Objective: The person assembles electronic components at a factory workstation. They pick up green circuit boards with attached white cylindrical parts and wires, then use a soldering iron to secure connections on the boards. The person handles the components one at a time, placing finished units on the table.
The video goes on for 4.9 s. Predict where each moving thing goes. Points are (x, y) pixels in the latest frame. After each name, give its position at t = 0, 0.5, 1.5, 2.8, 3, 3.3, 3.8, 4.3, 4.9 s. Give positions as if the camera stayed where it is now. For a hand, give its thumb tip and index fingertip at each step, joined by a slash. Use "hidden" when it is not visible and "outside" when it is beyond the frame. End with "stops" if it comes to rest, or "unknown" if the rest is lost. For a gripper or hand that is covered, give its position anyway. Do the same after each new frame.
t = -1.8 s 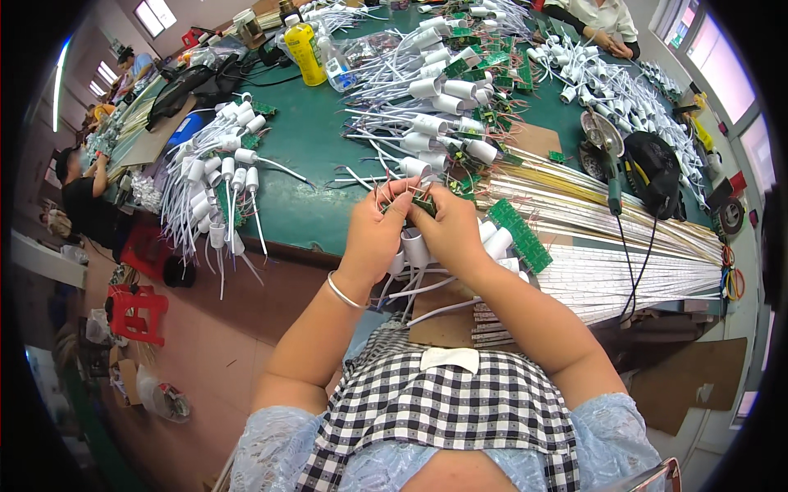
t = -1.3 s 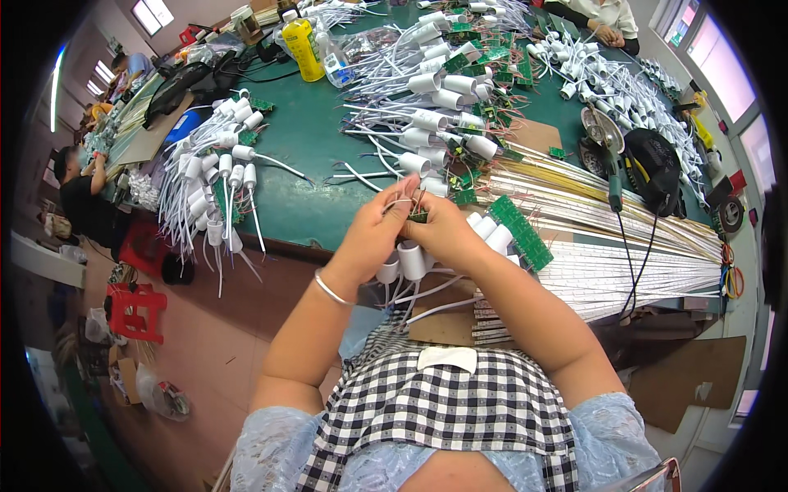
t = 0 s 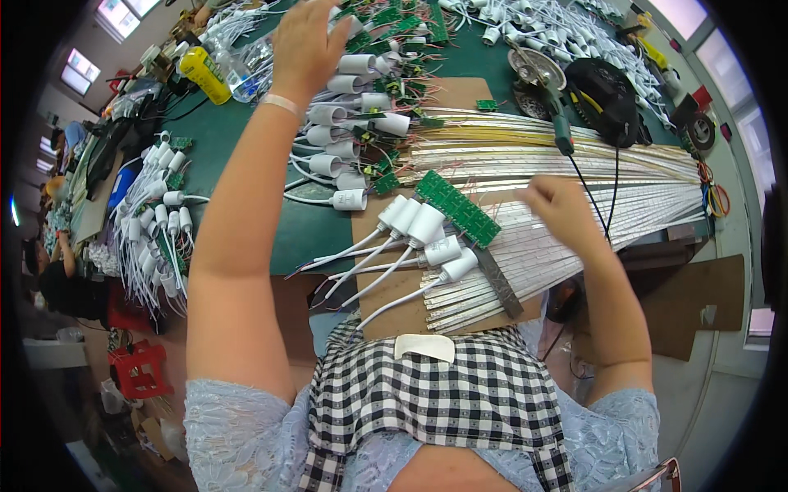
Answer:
green circuit board strip with white caps and wires: (441, 224) (443, 226) (435, 251) (405, 229) (401, 232) (399, 225) (396, 205) (369, 249) outside
left hand: (351, 34)/(347, 17) (424, 197)/(416, 183) (445, 224)/(431, 187) (399, 199)/(406, 182) (397, 199)/(405, 180) (401, 192)/(406, 185) (383, 169)/(376, 169) (355, 196)/(371, 191) outside
right hand: (516, 190)/(528, 198) (477, 234)/(486, 205) (431, 198)/(442, 189) (418, 197)/(418, 186) (412, 197)/(410, 182) (395, 198)/(400, 183) (388, 180)/(403, 171) (366, 210)/(365, 190) outside

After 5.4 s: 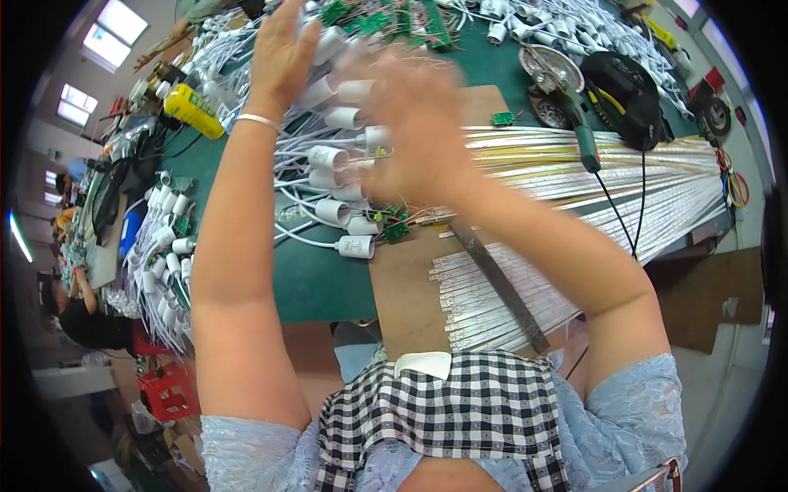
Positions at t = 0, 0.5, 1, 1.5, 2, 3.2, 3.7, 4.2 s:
long green circuit board strip with white caps and wires: hidden hidden hidden hidden (167, 214) (162, 206) (163, 201) (153, 201)
left hand: (310, 28)/(302, 9) (337, 45)/(322, 14) (382, 59)/(367, 12) (201, 162)/(185, 142) (164, 233)/(161, 220) (180, 223)/(166, 207) (190, 231)/(172, 203) (163, 191)/(149, 184)
right hand: (347, 171)/(336, 106) (349, 229)/(321, 204) (365, 245)/(325, 218) (361, 259)/(332, 253) (368, 262)/(337, 251) stops

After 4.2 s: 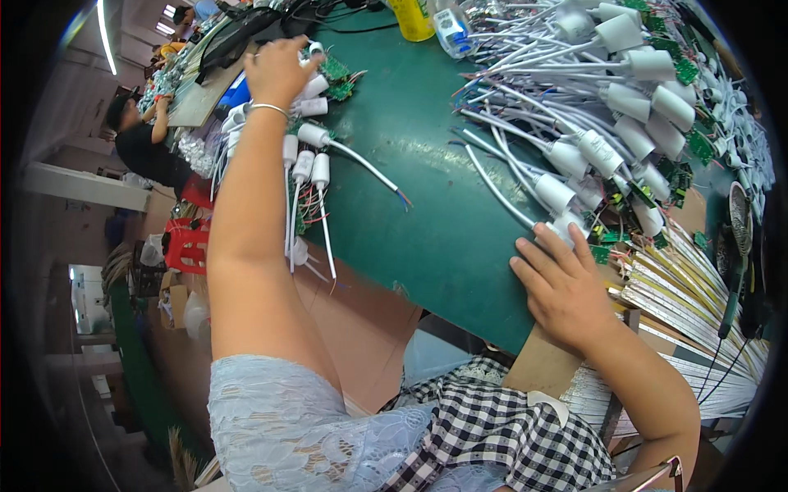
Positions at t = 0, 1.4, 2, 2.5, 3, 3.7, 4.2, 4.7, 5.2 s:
long green circuit board strip with white caps and wires: (299, 64) (246, 131) (246, 131) (246, 131) (244, 163) (239, 124) (113, 36) (597, 300) (589, 375)
single white cylindrical cap with cable: (313, 135) (320, 135) (308, 96) (311, 118) stops
left hand: (316, 59)/(301, 43) (311, 146)/(330, 115) (307, 104)/(303, 70) (309, 239)/(298, 199) (243, 184)/(231, 159) (220, 115)/(212, 91) unknown

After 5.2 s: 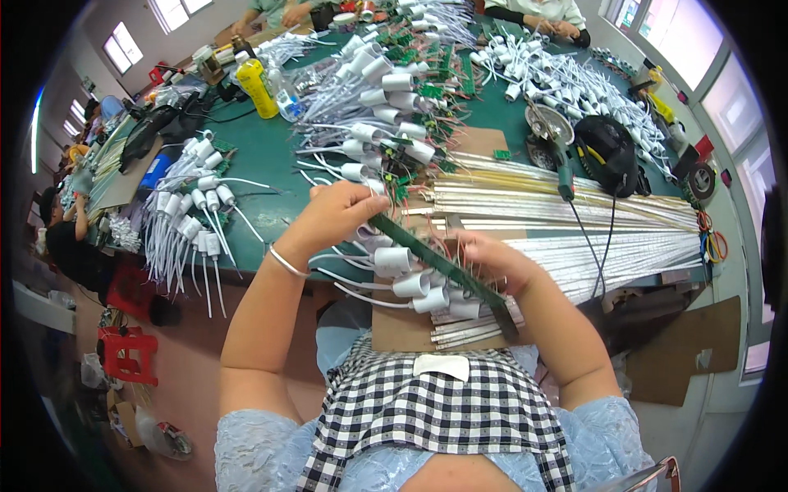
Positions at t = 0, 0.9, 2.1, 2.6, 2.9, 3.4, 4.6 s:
long green circuit board strip with white caps and wires: (425, 264) (455, 255) (450, 260) (457, 260) (450, 260) (457, 264) (461, 252)
left hand: (383, 198)/(369, 215) (420, 224)/(415, 205) (413, 226)/(409, 209) (405, 233)/(402, 217) (411, 230)/(407, 211) (417, 239)/(417, 224) (428, 231)/(425, 218)
right hand: (465, 248)/(425, 241) (544, 184)/(538, 176) (498, 225)/(497, 187) (545, 204)/(544, 204) (476, 263)/(478, 236) (529, 280)/(523, 233) (525, 260)/(526, 247)

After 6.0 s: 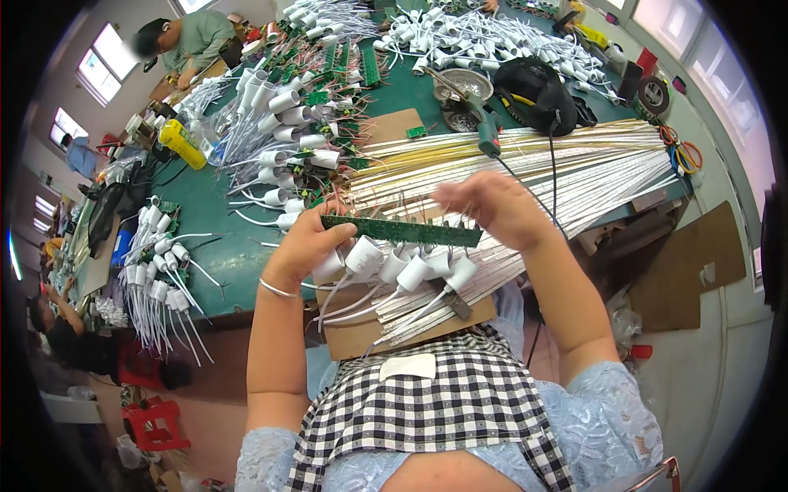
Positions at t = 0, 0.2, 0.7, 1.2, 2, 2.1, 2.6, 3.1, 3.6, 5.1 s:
long green circuit board strip with white caps and wires: (398, 244) (403, 243) (410, 244) (410, 240) (353, 186) (351, 188) (362, 188) (319, 203) (354, 216) (297, 244)
green circuit board piece with white caps and wires: hidden hidden hidden hidden hidden hidden hidden (385, 199) (328, 226) (328, 226)
left hand: (353, 228)/(348, 219) (360, 228)/(355, 219) (374, 228)/(363, 224) (384, 228)/(380, 214) (274, 171)/(279, 171) (275, 176)/(275, 174) (318, 182)/(327, 167) (315, 181)/(323, 167) (339, 182)/(351, 166) (278, 183)/(254, 150)
right hand: (489, 176)/(464, 183) (482, 196)/(450, 141) (396, 206)/(394, 176) (369, 212)/(366, 177) (496, 180)/(432, 150) (444, 185)/(417, 166) (396, 165)/(392, 165) (426, 160)/(441, 133) (348, 186)/(342, 178) (267, 215)/(272, 205)

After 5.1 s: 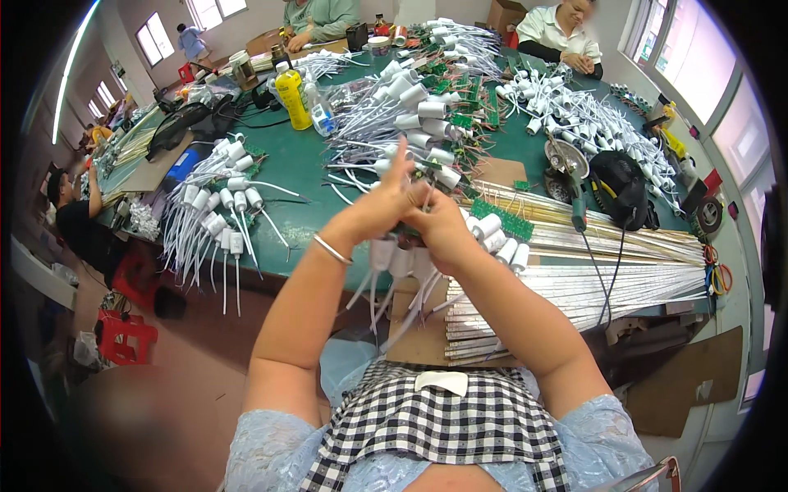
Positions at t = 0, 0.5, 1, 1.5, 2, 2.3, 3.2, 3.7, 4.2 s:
long green circuit board strip with white caps and wires: (404, 240) (411, 66) (426, 83) hidden hidden hidden hidden hidden hidden
green circuit board piece with white caps and wires: (501, 231) (501, 231) (501, 231) (537, 229) (611, 280) (551, 258) (536, 227) (507, 231) (507, 239)
left hand: (425, 180)/(393, 138) (408, 60)/(403, 43) (424, 63)/(416, 45) (467, 209)/(462, 188) (493, 218)/(497, 215) (459, 211)/(465, 207) (472, 215)/(473, 205) (468, 211)/(471, 203) (465, 215)/(466, 210)
right hand: (392, 202)/(395, 195) (416, 44)/(425, 47) (534, 151)/(537, 147) (523, 225)/(529, 223) (511, 216)/(517, 189) (587, 175)/(584, 171) (496, 221)/(491, 209) (477, 220)/(474, 212) (466, 225)/(465, 214)

